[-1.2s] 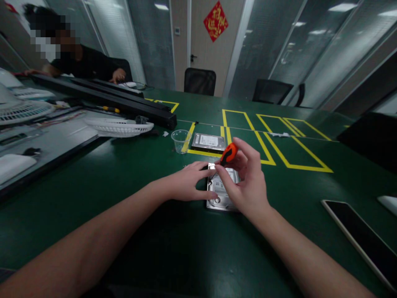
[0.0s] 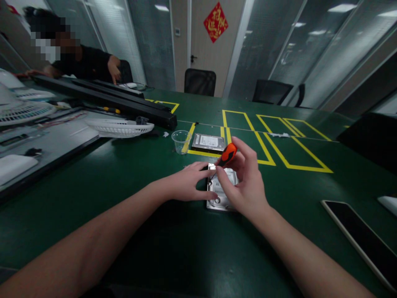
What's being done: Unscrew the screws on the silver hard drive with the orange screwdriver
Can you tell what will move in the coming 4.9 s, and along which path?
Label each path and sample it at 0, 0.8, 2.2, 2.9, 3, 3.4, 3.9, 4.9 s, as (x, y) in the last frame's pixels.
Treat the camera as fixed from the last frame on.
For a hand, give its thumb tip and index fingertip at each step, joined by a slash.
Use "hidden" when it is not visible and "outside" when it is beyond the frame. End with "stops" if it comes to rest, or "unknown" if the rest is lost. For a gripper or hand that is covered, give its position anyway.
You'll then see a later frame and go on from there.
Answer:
orange and black screwdriver: (226, 156) (227, 158) (216, 160) (220, 152) stops
right hand: (218, 171)/(231, 138) (219, 169)/(230, 141) (210, 169)/(218, 139) (217, 161)/(221, 134) (216, 160)/(222, 133) (217, 159)/(222, 132) (214, 160)/(219, 134) (217, 158)/(215, 136)

